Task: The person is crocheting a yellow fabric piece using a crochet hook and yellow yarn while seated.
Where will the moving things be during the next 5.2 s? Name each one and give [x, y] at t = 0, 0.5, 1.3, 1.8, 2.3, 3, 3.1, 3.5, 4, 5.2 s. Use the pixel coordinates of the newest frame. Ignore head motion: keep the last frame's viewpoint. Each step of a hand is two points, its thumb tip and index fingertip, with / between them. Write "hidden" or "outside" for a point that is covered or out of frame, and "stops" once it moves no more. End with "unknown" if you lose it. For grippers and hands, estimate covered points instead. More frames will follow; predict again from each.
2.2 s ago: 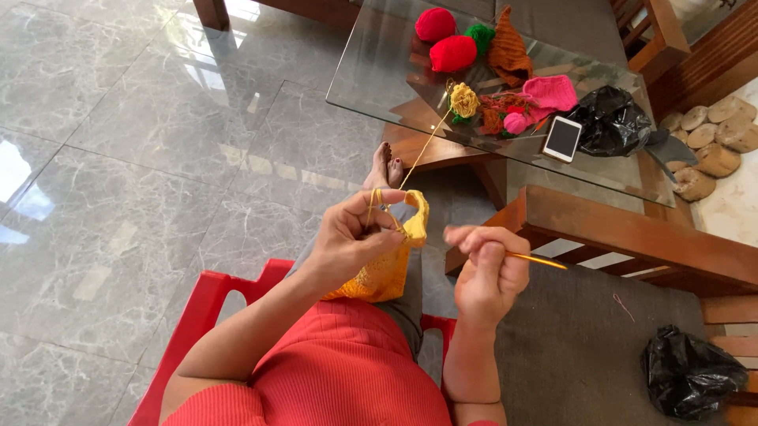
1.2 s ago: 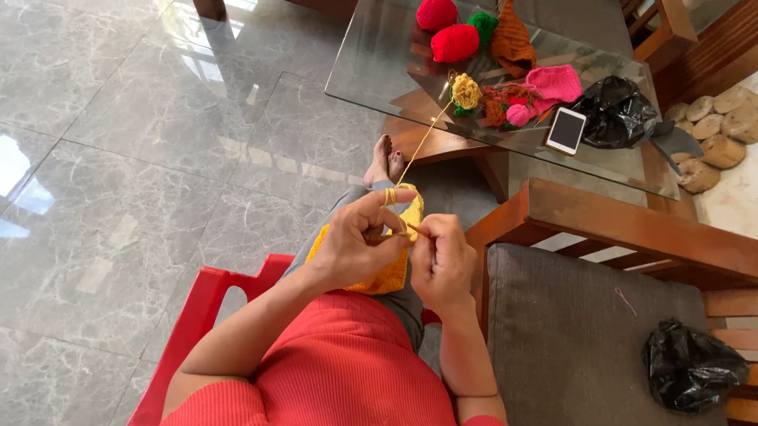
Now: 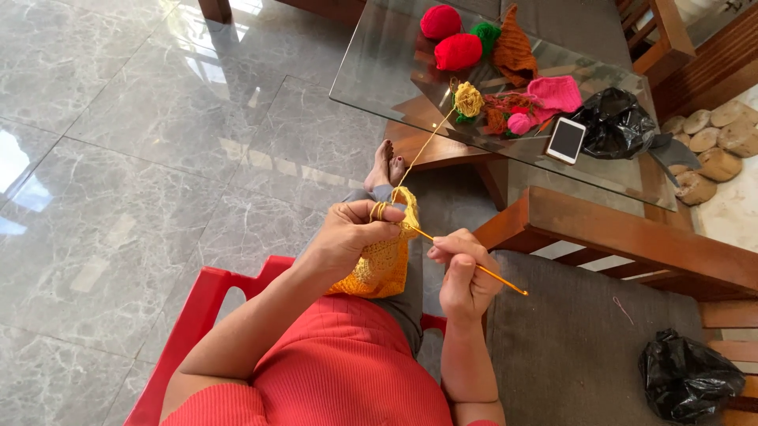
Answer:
orange-gold crochet hook: [468, 260] [467, 263] [428, 242] [432, 240] [480, 287] [399, 243] [405, 256] [420, 281] [377, 311] [420, 285]
yellow crocheted fabric piece: [379, 260] [379, 261] [382, 264] [378, 261] [390, 257] [364, 241] [376, 257] [387, 296] [388, 295] [379, 274]
left hand: [395, 234]/[396, 218] [398, 237]/[397, 220] [408, 245]/[383, 165] [389, 239]/[338, 147] [349, 232]/[335, 248] [362, 213]/[335, 137] [359, 201]/[363, 167] [320, 299]/[364, 173] [381, 267]/[355, 173] [361, 265]/[376, 195]
right hand: [466, 259]/[435, 242] [465, 260]/[434, 244] [418, 237]/[407, 217] [427, 236]/[424, 222] [475, 287]/[470, 269] [391, 236]/[380, 223] [395, 248]/[382, 240] [423, 275]/[399, 273] [371, 294]/[366, 278] [423, 283]/[410, 275]

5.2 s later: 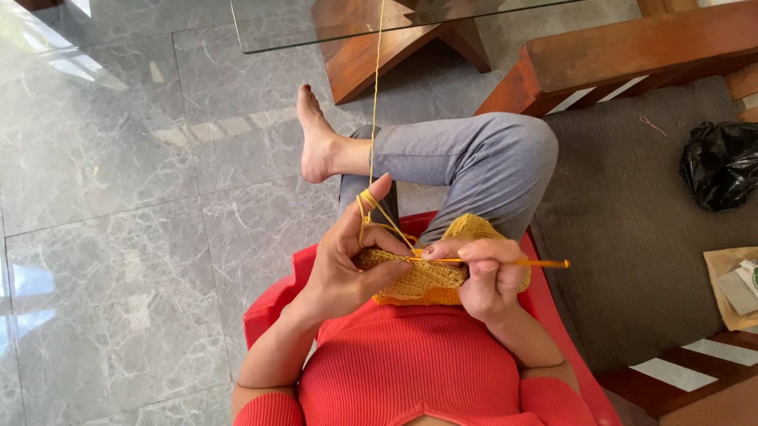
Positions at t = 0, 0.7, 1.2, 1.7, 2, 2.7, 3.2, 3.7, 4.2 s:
orange-gold crochet hook: [486, 262] [468, 289] [464, 277] [456, 264] [471, 280] [433, 273] [459, 271] [476, 256] [463, 278]
yellow crocheted fabric piece: [436, 270] [437, 270] [439, 271] [435, 271] [429, 273] [440, 267] [430, 271] [417, 274] [432, 274]
left hand: [409, 266]/[384, 179] [408, 266]/[388, 182] [406, 264]/[387, 189] [408, 260]/[387, 184] [397, 251]/[387, 193] [415, 261]/[396, 194] [396, 248]/[387, 196] [390, 248]/[391, 210] [403, 254]/[389, 189]
right hand: [491, 262]/[467, 251] [448, 293]/[439, 273] [446, 276]/[437, 260] [448, 266]/[438, 249] [463, 287]/[454, 265] [419, 275]/[415, 266] [459, 276]/[448, 255] [483, 259]/[460, 249] [451, 280]/[440, 263]

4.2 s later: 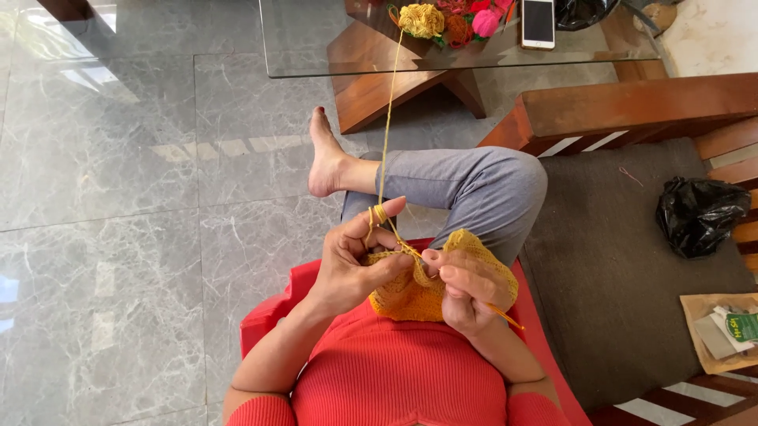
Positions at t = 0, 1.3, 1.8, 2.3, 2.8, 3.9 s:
orange-gold crochet hook: [464, 288] [443, 265] [478, 270] [480, 274] [476, 265] [445, 270]
yellow crocheted fabric piece: [436, 282] [435, 282] [421, 281] [419, 278] [423, 280] [437, 280]
left hand: [410, 262]/[402, 201] [421, 270]/[419, 219] [408, 274]/[378, 275] [379, 291]/[347, 297] [424, 293]/[401, 193] [423, 280]/[391, 191]
right hand: [453, 289]/[443, 273] [441, 265]/[428, 258] [490, 262]/[468, 264] [489, 268]/[468, 269] [482, 262]/[465, 256] [436, 277]/[430, 267]

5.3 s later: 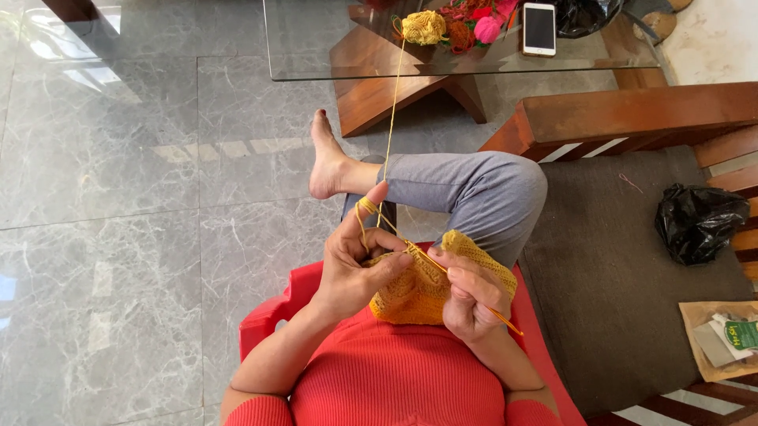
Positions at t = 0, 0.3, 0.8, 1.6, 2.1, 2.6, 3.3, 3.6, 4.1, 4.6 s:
orange-gold crochet hook: [462, 284] [467, 298] [473, 292] [446, 276] [429, 217] [362, 204] [349, 215] [350, 212] [346, 209] [369, 233]
yellow crocheted fabric piece: [434, 284] [433, 285] [428, 288] [438, 285] [406, 269] [394, 254] [391, 253] [389, 249] [377, 250] [380, 272]
left hand: [411, 260]/[382, 184] [406, 267]/[390, 192] [393, 274]/[405, 212] [422, 284]/[420, 219] [404, 233]/[397, 242] [358, 217]/[355, 228] [348, 227]/[341, 235] [345, 218]/[340, 226] [341, 223]/[336, 231] [355, 199]/[350, 199]
right hand: [462, 289]/[451, 272] [459, 300]/[455, 285] [483, 302]/[465, 289] [435, 279]/[425, 271] [421, 224]/[423, 207] [528, 86]/[526, 80] [536, 74]/[532, 59] [533, 78]/[528, 67] [537, 75]/[540, 94] [521, 109]/[528, 133]

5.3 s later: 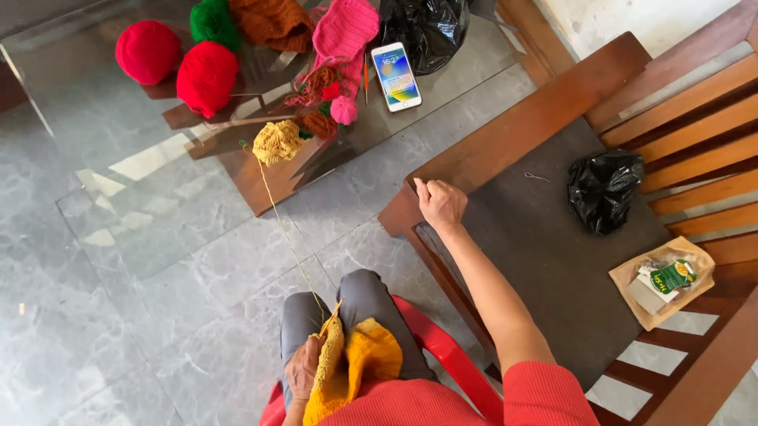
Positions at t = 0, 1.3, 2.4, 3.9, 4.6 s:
orange-gold crochet hook: [326, 325] outside [319, 388] hidden [312, 374]
yellow crocheted fabric piece: [351, 364] outside [345, 402] hidden [351, 386]
yellow yarn ball: [277, 142] [277, 142] [292, 128] hidden [253, 130]
left hand: [324, 344]/[316, 348] outside [312, 402]/[306, 424] unknown
right hand: [417, 178]/[432, 201] outside [280, 145]/[280, 148] unknown

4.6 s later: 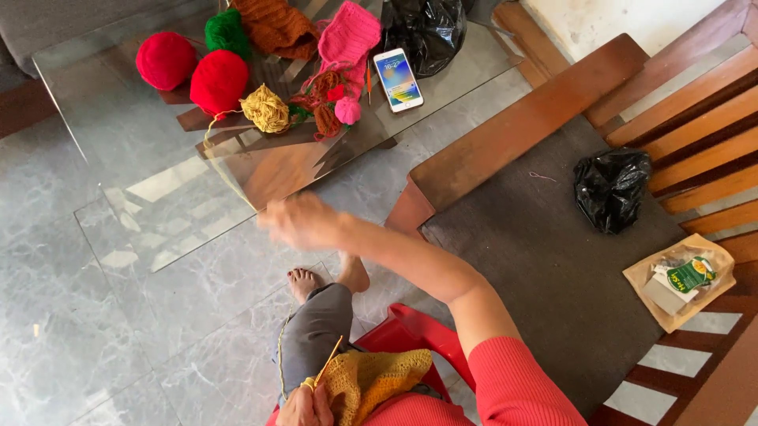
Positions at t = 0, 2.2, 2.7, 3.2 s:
yellow yarn ball: [265, 110] [265, 110] [302, 106] [304, 51]

